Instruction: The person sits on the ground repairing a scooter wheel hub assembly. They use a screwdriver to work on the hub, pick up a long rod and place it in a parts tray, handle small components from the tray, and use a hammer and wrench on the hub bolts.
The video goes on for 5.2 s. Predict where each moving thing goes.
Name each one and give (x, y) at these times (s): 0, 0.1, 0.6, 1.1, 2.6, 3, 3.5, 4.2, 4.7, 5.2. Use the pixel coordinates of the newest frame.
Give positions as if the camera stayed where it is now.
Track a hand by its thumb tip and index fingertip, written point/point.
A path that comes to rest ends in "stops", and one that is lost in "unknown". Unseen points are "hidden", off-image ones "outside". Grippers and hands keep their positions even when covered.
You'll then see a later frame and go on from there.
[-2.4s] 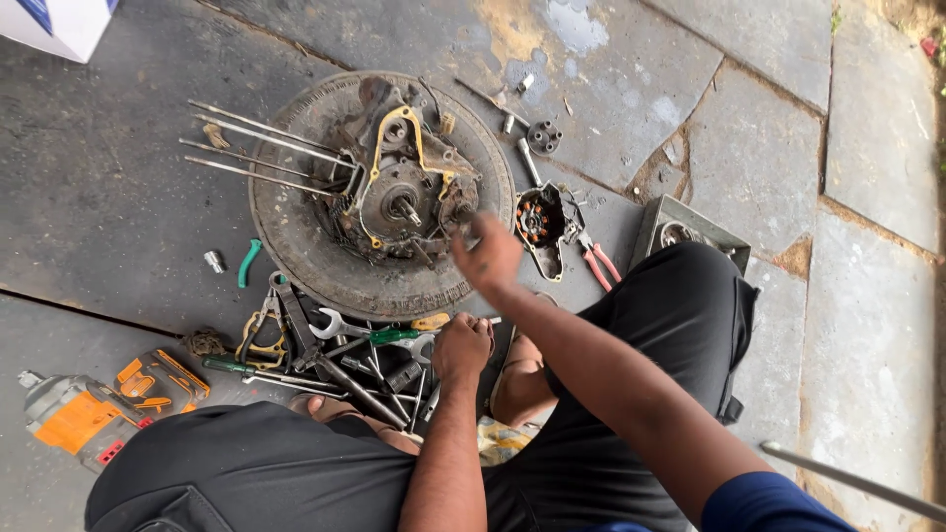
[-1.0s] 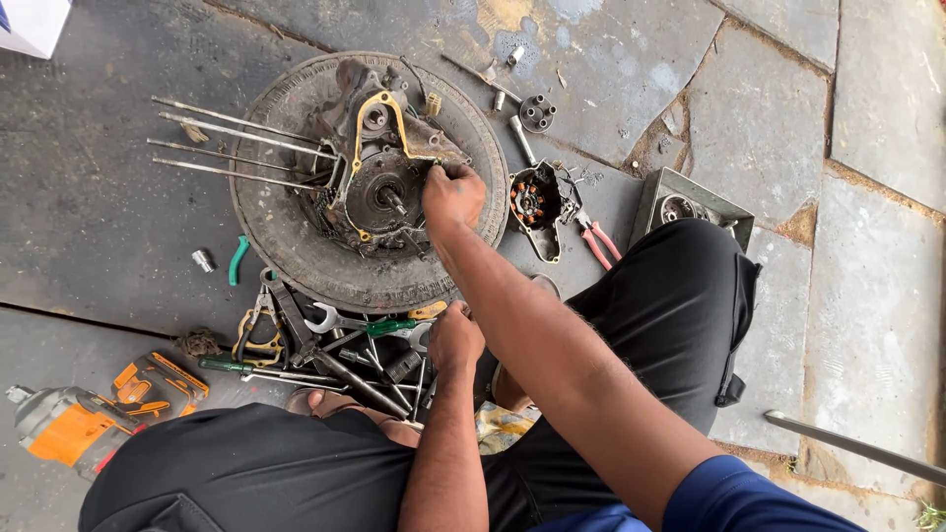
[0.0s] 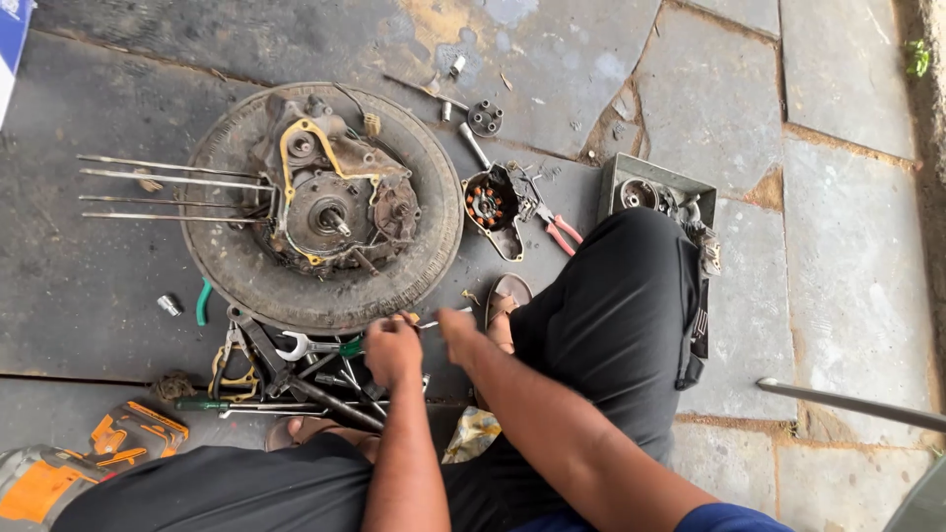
dark red rag: hidden hidden (414, 316) (399, 328) (405, 308) (404, 351) (393, 347) (378, 342) (394, 334) (395, 324)
left hand: (401, 310)/(400, 320) (389, 303)/(402, 311) (386, 294)/(421, 309) (381, 325)/(382, 321) (374, 318)/(384, 321) (373, 334)/(382, 337) (399, 307)/(410, 322) (378, 334)/(377, 355) (396, 326)/(391, 347) (400, 321)/(390, 338)
right hand: (432, 311)/(430, 320) (414, 318)/(409, 323) (413, 301)/(411, 314) (416, 304)/(425, 291) (395, 311)/(395, 318) (401, 302)/(372, 353) (417, 317)/(402, 334) (388, 310)/(373, 356) (408, 309)/(387, 336) (407, 313)/(386, 328)

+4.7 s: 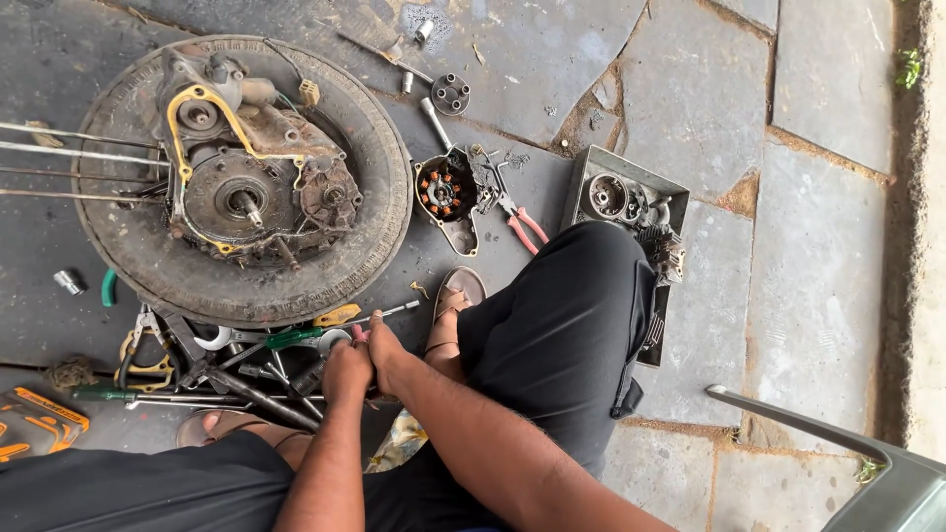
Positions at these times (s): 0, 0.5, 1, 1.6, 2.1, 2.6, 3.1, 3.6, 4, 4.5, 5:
dark red rag: (359, 337) (360, 328) (376, 328) (371, 329) (372, 325) (383, 324) (365, 311) (408, 313) (435, 322) (406, 340) (376, 366)
left hand: (362, 329)/(357, 350) (366, 326)/(354, 343) (376, 327)/(360, 335) (367, 329)/(355, 338) (373, 328)/(359, 338) (337, 328)/(338, 325) outside (297, 386)/(297, 384) (401, 391)/(395, 385) (255, 395)/(240, 399) (292, 364)/(272, 362)
right hand: (376, 311)/(352, 338) (375, 316)/(351, 331) (387, 318)/(364, 329) (388, 314)/(363, 324) (387, 313)/(365, 322) (399, 304)/(385, 304) (388, 293)/(378, 295) (443, 296)/(429, 297) (460, 298)/(441, 298) (419, 318)/(405, 317) (388, 334)/(415, 329)

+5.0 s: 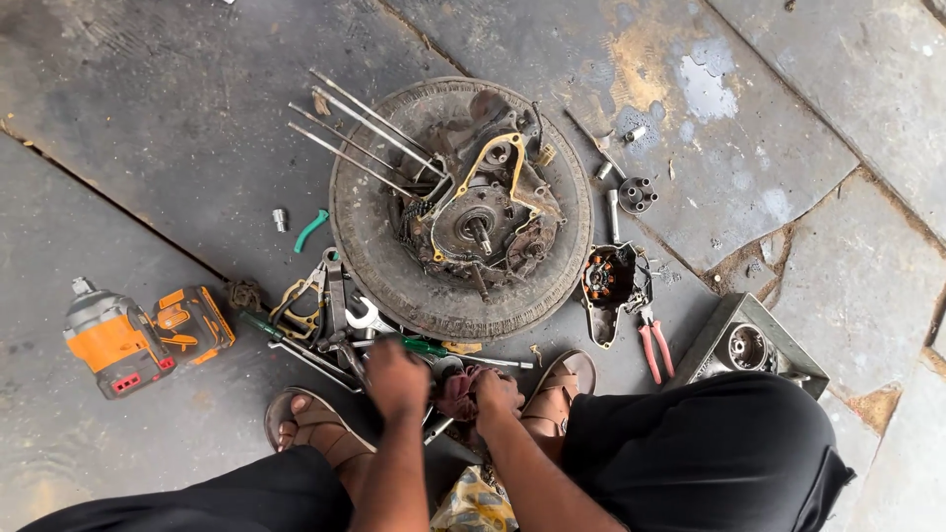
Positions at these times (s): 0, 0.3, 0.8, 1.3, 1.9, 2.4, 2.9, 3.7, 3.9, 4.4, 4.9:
dark red rag: (461, 393) (463, 397) (456, 402) (463, 385) (475, 409) (501, 438) (465, 406) (454, 390) (454, 398) (453, 418) (431, 428)
ball-peen hammer: (356, 365) (356, 365) (356, 365) (356, 365) (356, 365) (356, 365) (361, 349) (326, 352) (320, 351) (311, 373) (312, 374)
green-handled screwdriver: (429, 349) (453, 366) (434, 388) (415, 411) stops
left hand: (403, 355)/(388, 345) (429, 381)/(430, 376) (428, 424)/(418, 421) (455, 369)/(454, 355) (497, 345)/(478, 343) (503, 362)/(507, 371) (388, 360)/(369, 364) (347, 353)/(351, 366) (339, 345)/(349, 357) (332, 364)/(336, 377) (347, 370)/(356, 377)
right hand: (487, 370)/(507, 377) (481, 370)/(473, 373) (486, 370)/(474, 378) (484, 329)/(439, 367) (493, 342)/(473, 346) (510, 352)/(498, 358) (470, 376)/(478, 375) (482, 351)/(486, 365) (477, 364)/(470, 362) (457, 385)/(457, 383) (437, 410)/(438, 394)

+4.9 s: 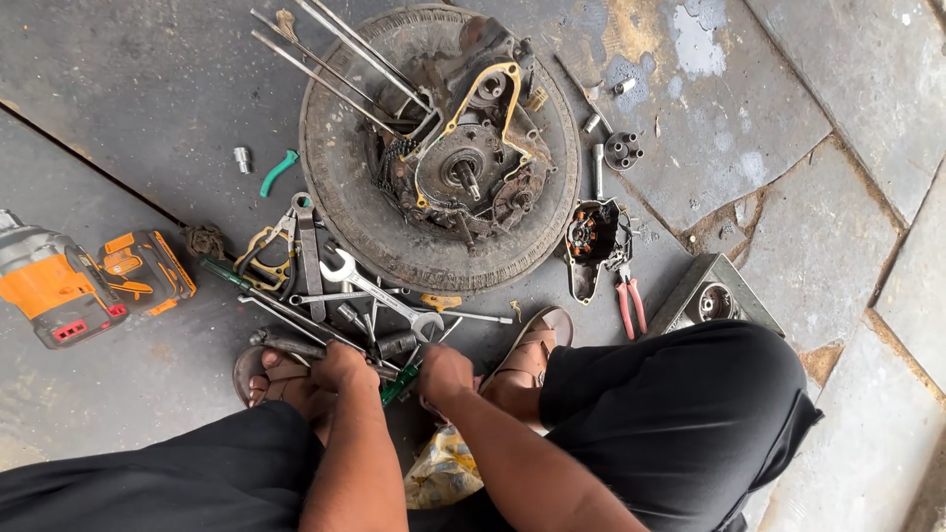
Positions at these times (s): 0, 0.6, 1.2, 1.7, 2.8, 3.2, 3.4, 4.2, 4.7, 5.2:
dark red rag: (432, 402) (461, 404) stops
ball-peen hammer: (296, 346) (314, 327) (317, 336) (323, 339) (308, 356) (303, 347) (307, 336) (323, 310) (332, 171) (411, 200)
T-handle socket wrench: hidden hidden hidden hidden (396, 372) (406, 380) (483, 378) (569, 297) (602, 245) (572, 225)
green-handled screwdriver: (401, 383) (401, 387) hidden hidden (425, 403) stops
left hand: (331, 342)/(340, 350) (345, 336)/(345, 339) (369, 365)/(358, 358) (371, 345)/(354, 344) (356, 380)/(353, 379) (364, 372)/(352, 368) (369, 365)/(354, 359) (331, 330)/(352, 329) (364, 249)/(365, 263) (398, 236)/(380, 261)
right hand: (425, 383)/(426, 367) (422, 386)/(400, 368) (420, 403)/(413, 385) (406, 401)/(414, 380) (417, 392)/(421, 388) (416, 392)/(416, 371) (478, 362)/(453, 384) (534, 296)/(546, 291) (570, 249)/(567, 231) (566, 219)/(540, 199)

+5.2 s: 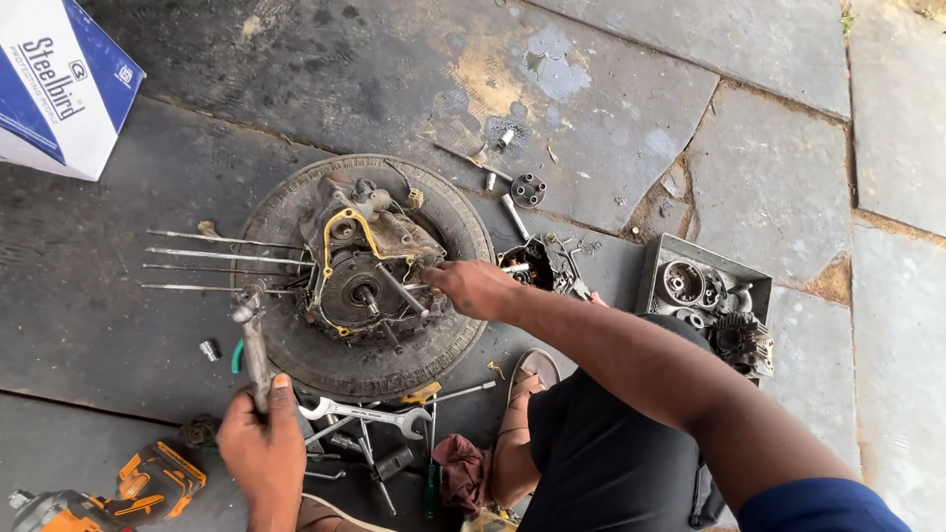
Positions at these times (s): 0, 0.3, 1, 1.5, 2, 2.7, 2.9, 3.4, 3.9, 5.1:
ball-peen hammer: (257, 362) (286, 360) (377, 373) (386, 370) (389, 373) (403, 428) (441, 429) (412, 385) (498, 477) (487, 446)
left hand: (285, 381)/(284, 406) (306, 382)/(296, 401) (380, 391)/(351, 393) (386, 387)/(361, 389) (390, 387)/(364, 389) (406, 412)/(387, 414) (414, 431)/(392, 421) (403, 397)/(375, 400) (451, 451)/(424, 442) (435, 438)/(416, 434)

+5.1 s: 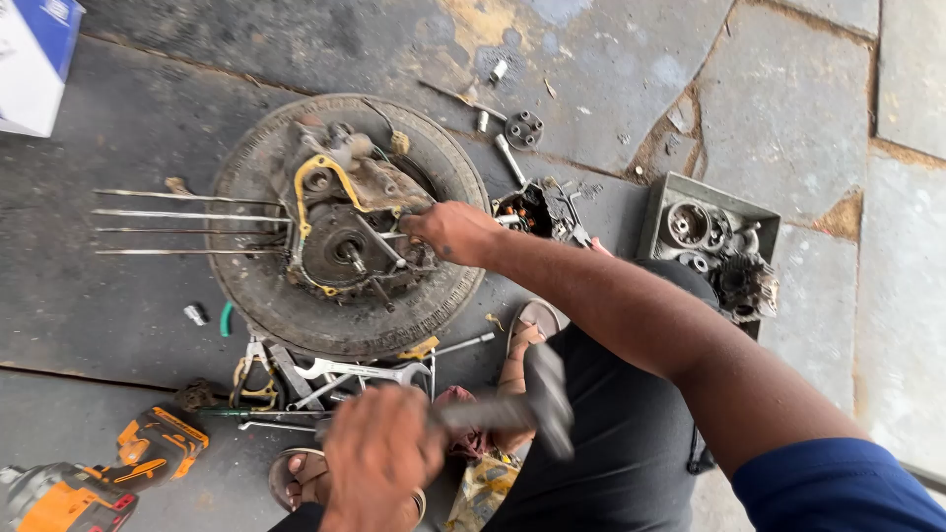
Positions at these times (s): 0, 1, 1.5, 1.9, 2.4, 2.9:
ball-peen hammer: (485, 412) (307, 356) (406, 392) (377, 387) (322, 394) (383, 407)
T-handle socket wrench: (440, 229) (445, 261) (441, 260) (440, 260) (448, 259) (439, 257)
left hand: (431, 405)/(412, 401) (314, 368)/(289, 380) (392, 410)/(368, 406) (367, 405)/(340, 410) (328, 418)/(298, 430) (364, 424)/(343, 414)
right hand: (429, 229)/(400, 227) (429, 275)/(403, 275) (419, 274)/(398, 274) (421, 272)/(399, 272) (417, 264)/(411, 264) (412, 271)/(393, 273)

